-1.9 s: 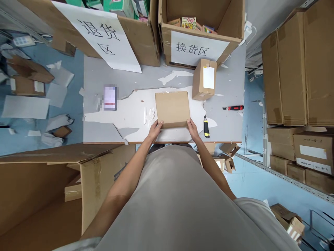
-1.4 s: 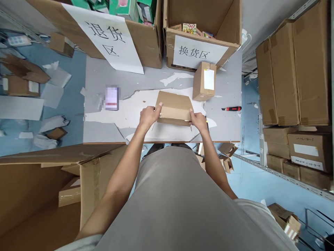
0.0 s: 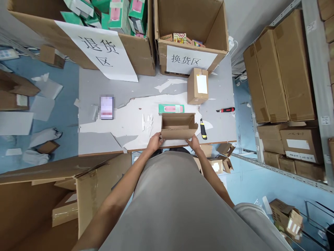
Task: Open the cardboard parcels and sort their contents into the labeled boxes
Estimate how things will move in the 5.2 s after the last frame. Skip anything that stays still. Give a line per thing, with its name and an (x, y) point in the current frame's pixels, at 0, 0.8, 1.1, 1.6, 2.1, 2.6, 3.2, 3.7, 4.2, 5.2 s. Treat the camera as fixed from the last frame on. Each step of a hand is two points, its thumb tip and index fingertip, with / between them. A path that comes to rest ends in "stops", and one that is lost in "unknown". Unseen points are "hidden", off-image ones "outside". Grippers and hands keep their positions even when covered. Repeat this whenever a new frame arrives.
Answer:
plain cardboard box with flap lid: (178, 127) (198, 113) stops
green and pink product box: (171, 109) (171, 108) (172, 108) (155, 118) (162, 111) (168, 110) (169, 113) (172, 114) (170, 115) (167, 114)
left hand: (164, 140)/(164, 136) (176, 123)/(175, 113) (165, 117)/(163, 105) (149, 128)/(145, 119) (155, 126)/(148, 119) (164, 128)/(152, 120) (167, 133)/(156, 123) (161, 129)/(161, 128) (165, 132)/(156, 126) (151, 118)/(153, 121)
right hand: (186, 139)/(188, 133) (203, 128)/(206, 122) (205, 129)/(210, 125) (177, 121)/(178, 115) (170, 98)/(171, 96) (173, 94)/(179, 96) (172, 97)/(175, 95) (178, 98)/(178, 96) (175, 98)/(177, 99) (168, 123)/(169, 115)

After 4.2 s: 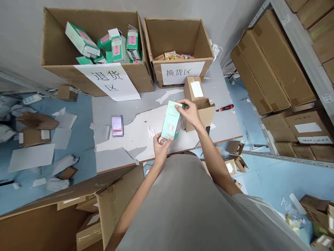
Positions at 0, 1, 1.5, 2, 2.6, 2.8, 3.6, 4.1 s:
green and pink product box: (173, 121) (170, 121) (170, 129) (168, 115) (155, 88) (121, 40) (114, 50) (114, 50)
left hand: (171, 136)/(162, 133) (157, 126)/(159, 129) (157, 114)/(164, 115) (152, 94)/(158, 97) (143, 82)/(140, 73) (116, 59)/(110, 48) (155, 141)/(148, 130) (153, 137)/(158, 135)
right hand: (174, 104)/(176, 105) (171, 127)/(171, 120) (173, 146)/(167, 145) (180, 122)/(175, 126) (151, 95)/(159, 98) (117, 58)/(126, 58) (154, 143)/(160, 136) (157, 137)/(155, 134)

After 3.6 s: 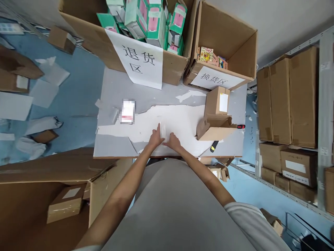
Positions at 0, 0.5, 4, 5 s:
plain cardboard box with flap lid: (215, 128) (215, 128) (209, 250) hidden
left hand: (164, 139)/(159, 125) (164, 135)/(168, 134) (209, 241)/(212, 239) (204, 188)/(199, 181)
right hand: (162, 141)/(169, 135) (167, 135)/(165, 131) outside (208, 191)/(207, 191)

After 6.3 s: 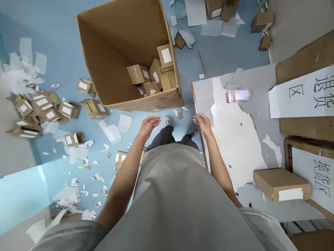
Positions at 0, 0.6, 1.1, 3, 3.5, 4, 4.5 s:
small taped cardboard parcel: hidden (159, 101) (159, 101) (146, 93) (146, 50) (233, 128) (233, 135)
left hand: (159, 119)/(156, 119) (127, 90)/(127, 93) (119, 83)/(120, 84) unknown
right hand: (196, 115)/(195, 115) (157, 86)/(162, 89) (137, 75)/(144, 80) (148, 92)/(151, 94) (141, 84)/(167, 77) (207, 136)/(221, 143) (221, 145)/(234, 144)

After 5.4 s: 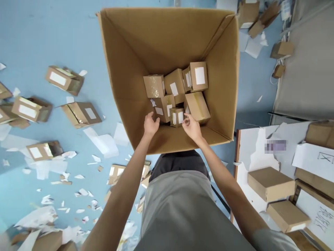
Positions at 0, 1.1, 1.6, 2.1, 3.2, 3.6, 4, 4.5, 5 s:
taped cardboard parcel with white top label: (154, 86) (159, 86) (180, 94) (326, 186) (283, 215) (273, 207) stops
large cardboard parcel with yellowish tape: (197, 107) (197, 107) (197, 107) (197, 107) (197, 107) (197, 107) (196, 106) (191, 106) (183, 100)
left hand: (158, 118)/(154, 112) (158, 93)/(153, 89) (178, 109)/(169, 94) (293, 216)/(328, 216) (254, 190)/(258, 188) (188, 138)/(191, 134) (183, 119)/(182, 117) (191, 118)/(188, 117) (177, 113)/(173, 110)
right hand: (183, 122)/(182, 114) (165, 90)/(168, 89) unknown

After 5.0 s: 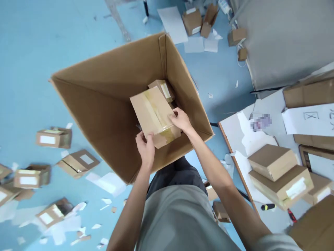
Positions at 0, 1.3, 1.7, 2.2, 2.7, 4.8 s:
small taped cardboard parcel: (272, 162) (272, 162) (272, 162) (278, 158) (275, 157) outside
taped cardboard parcel with white top label: (284, 187) (284, 187) (284, 187) (284, 187) (285, 178) outside
large cardboard parcel with yellowish tape: (155, 117) outside (299, 211) (301, 216) (301, 216) (313, 222)
left hand: (150, 133)/(147, 130) outside/(328, 242) (288, 212)/(284, 204) (274, 165)/(264, 151) (268, 161)/(261, 147) (297, 196)/(297, 188)
right hand: (170, 115)/(169, 112) outside (298, 231)/(288, 218) (295, 204)/(291, 195) (288, 186)/(288, 184) unknown

